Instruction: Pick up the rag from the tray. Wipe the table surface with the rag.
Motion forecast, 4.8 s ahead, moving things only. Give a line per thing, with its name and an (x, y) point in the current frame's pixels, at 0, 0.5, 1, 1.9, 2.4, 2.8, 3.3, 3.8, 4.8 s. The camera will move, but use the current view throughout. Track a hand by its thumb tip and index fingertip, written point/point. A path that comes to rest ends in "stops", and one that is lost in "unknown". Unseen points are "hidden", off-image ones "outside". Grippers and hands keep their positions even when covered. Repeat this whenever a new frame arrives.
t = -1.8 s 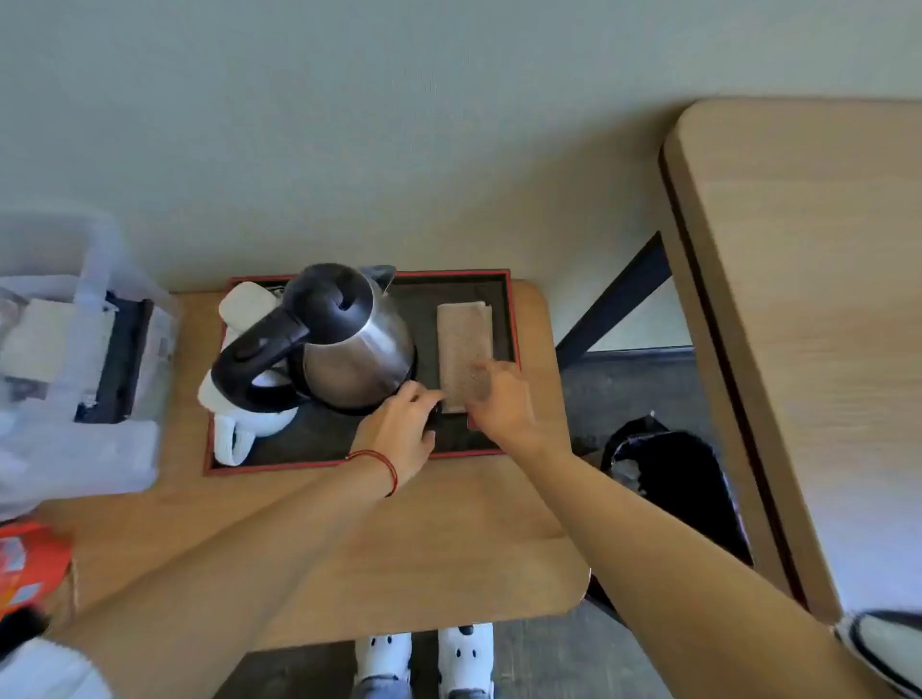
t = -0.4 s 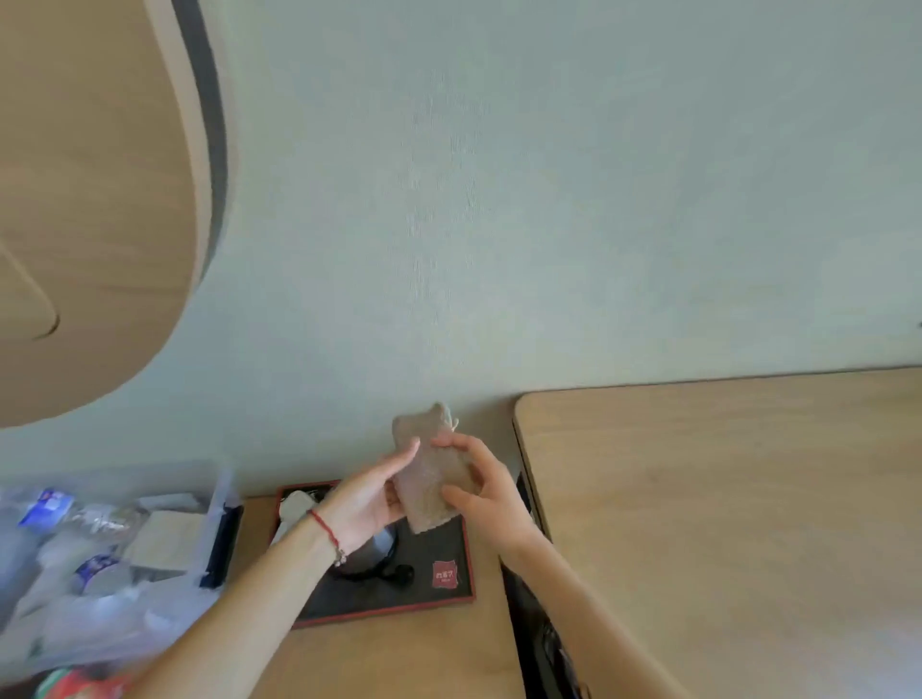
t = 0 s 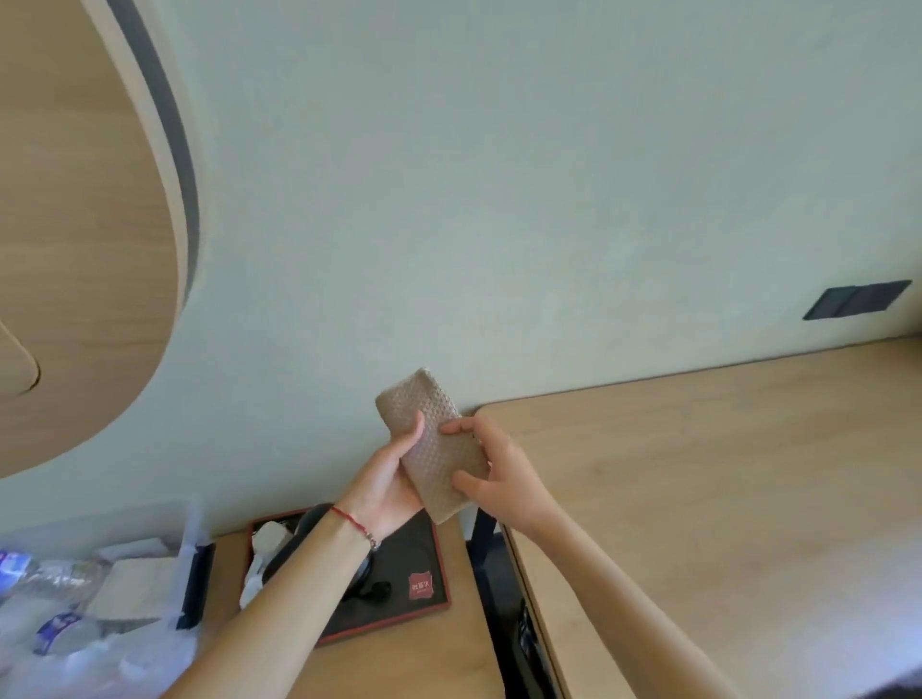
folded beige rag: (432, 444) (654, 509) (919, 547) outside outside outside outside outside outside
left hand: (429, 417)/(461, 423) (673, 509)/(665, 493) outside/(910, 529) outside/(915, 534) outside/(919, 532) outside/(920, 529) outside/(918, 528) outside outside/(915, 509)
right hand: (456, 471)/(439, 433) (675, 491)/(680, 458) (909, 535)/outside outside outside outside outside outside outside

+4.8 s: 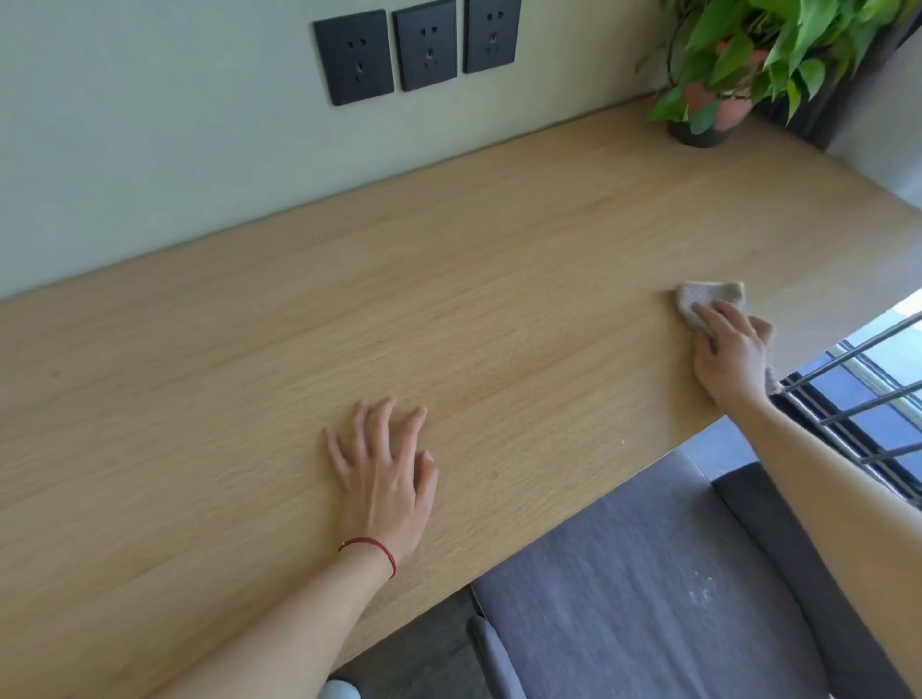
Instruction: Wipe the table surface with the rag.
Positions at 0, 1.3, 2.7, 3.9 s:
folded beige rag: (715, 313) (639, 317) (652, 362) (541, 528)
left hand: (424, 454)/(420, 420) (425, 455)/(419, 420) (384, 447)/(387, 414) (425, 501)/(446, 464)
right hand: (707, 335)/(702, 306) (610, 335)/(616, 304) (639, 379)/(629, 349) (561, 523)/(541, 498)

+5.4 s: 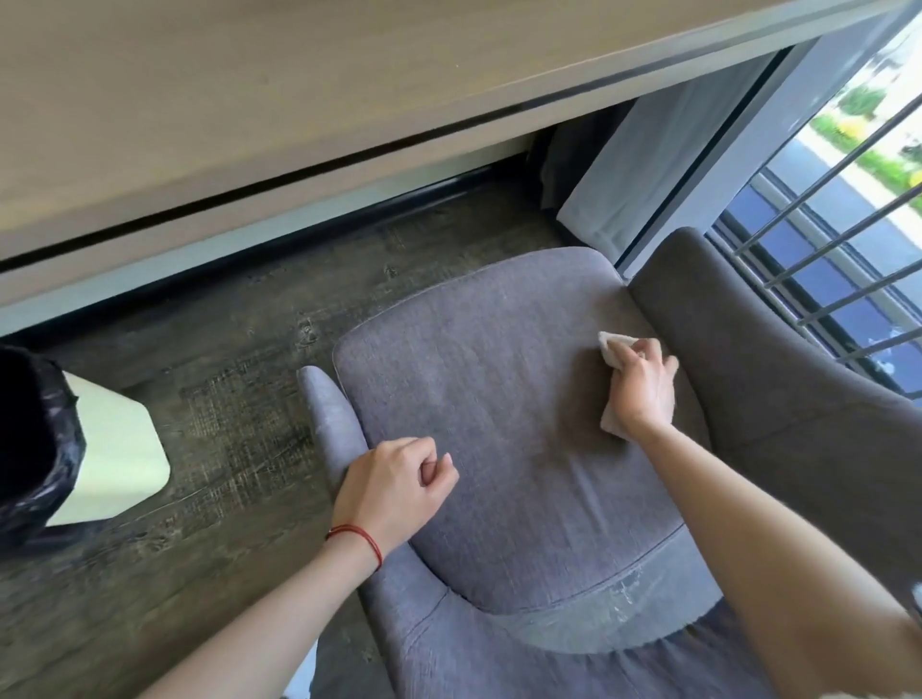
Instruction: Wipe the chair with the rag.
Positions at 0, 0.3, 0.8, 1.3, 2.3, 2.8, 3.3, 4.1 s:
folded beige rag: (619, 380) (611, 418) (595, 429) (602, 423) (710, 429) hidden outside outside
left hand: (446, 456)/(414, 481) (433, 458)/(409, 484) (424, 476)/(397, 500) (423, 472)/(394, 501) (571, 534)/(570, 570) unknown
right hand: (617, 362)/(608, 349) (611, 407)/(586, 377) (592, 414)/(582, 387) (593, 425)/(590, 403) (707, 376)/(677, 318) unknown

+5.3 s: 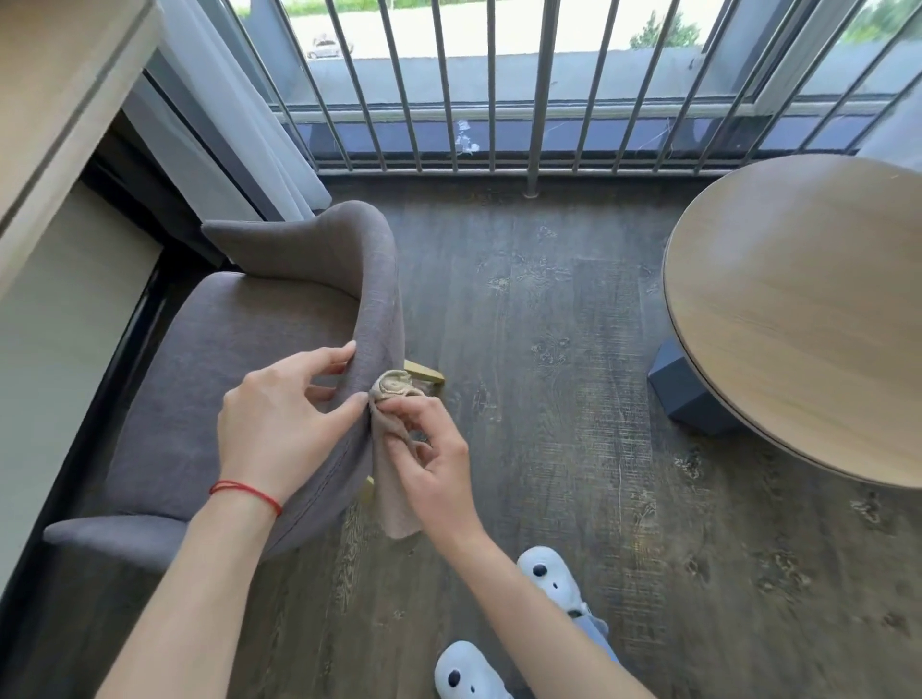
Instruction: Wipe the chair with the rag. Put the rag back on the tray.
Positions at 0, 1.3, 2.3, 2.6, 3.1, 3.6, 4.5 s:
folded beige rag: (395, 453) (306, 297) hidden hidden hidden hidden outside
left hand: (368, 393)/(360, 350) (270, 273)/(313, 301) unknown
right hand: (392, 430)/(382, 402) (303, 328)/(289, 284) unknown

